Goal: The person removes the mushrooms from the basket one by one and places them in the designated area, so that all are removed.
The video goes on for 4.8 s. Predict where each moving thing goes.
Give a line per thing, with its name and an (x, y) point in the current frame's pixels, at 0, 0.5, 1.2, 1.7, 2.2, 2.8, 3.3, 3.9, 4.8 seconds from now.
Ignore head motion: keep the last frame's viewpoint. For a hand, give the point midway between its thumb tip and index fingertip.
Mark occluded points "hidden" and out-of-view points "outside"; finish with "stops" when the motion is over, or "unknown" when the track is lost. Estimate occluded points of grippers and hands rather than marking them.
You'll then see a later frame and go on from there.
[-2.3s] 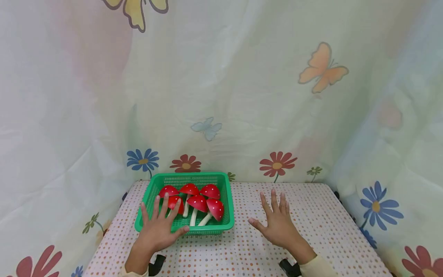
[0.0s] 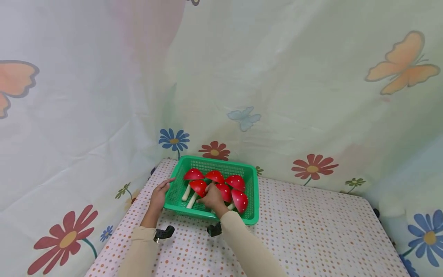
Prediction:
red-capped toy mushroom: (197, 190) (197, 189) (196, 187) (201, 183) (246, 169) (281, 184) (276, 186) (273, 184) (273, 184)
right hand: (211, 195) (215, 194) (214, 185) (221, 180) (266, 170) (298, 183) (294, 191) (281, 187) (251, 207)

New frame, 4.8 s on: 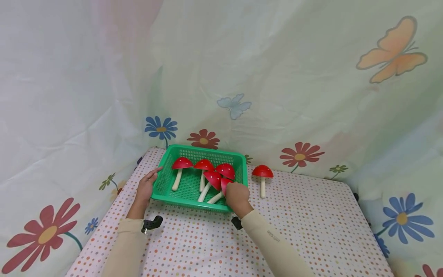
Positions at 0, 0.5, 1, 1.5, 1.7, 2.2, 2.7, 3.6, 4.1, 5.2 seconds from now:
red-capped toy mushroom: (224, 189) (225, 185) (226, 183) (231, 179) (240, 173) (286, 169) (286, 178) stops
right hand: (240, 196) (241, 193) (243, 188) (251, 182) (262, 175) (308, 172) (305, 183) (264, 177) (226, 188) (229, 180)

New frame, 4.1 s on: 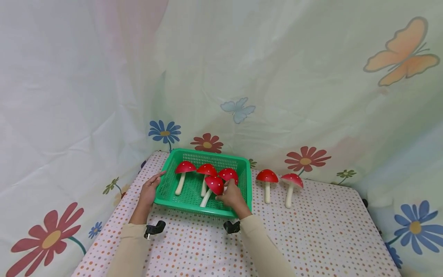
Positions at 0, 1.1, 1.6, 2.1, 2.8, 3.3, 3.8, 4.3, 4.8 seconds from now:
red-capped toy mushroom: (213, 188) (214, 192) (212, 190) (213, 186) (273, 178) (321, 180) (318, 191) stops
right hand: (230, 192) (232, 184) (232, 187) (234, 182) (298, 176) (344, 184) (338, 199) (341, 198) (296, 179)

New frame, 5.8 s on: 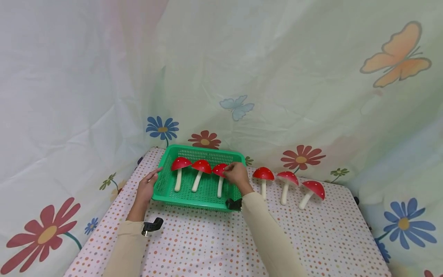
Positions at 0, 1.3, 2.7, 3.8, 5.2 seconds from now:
red-capped toy mushroom: (221, 175) (224, 170) (252, 170) (260, 206) hidden
right hand: (234, 172) (236, 168) (270, 167) (273, 207) (236, 149)

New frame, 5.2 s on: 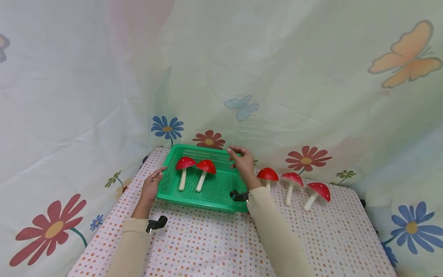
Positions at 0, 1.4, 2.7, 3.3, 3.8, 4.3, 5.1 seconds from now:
red-capped toy mushroom: (206, 170) (206, 168) (247, 158) (292, 201) (287, 212) stops
right hand: (240, 149) (223, 168) (270, 158) (314, 204) (310, 215) (311, 214) (227, 155)

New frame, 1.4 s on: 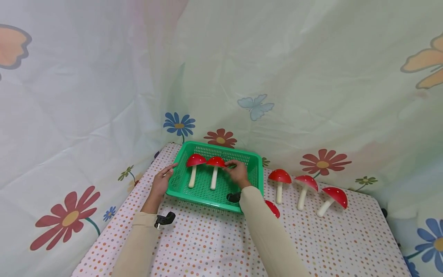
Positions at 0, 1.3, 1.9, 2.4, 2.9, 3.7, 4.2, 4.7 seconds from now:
red-capped toy mushroom: (216, 167) (259, 159) (305, 207) (299, 218) stops
right hand: (234, 167) (283, 160) (329, 211) (324, 223) (325, 222) (238, 155) (215, 160) (212, 164)

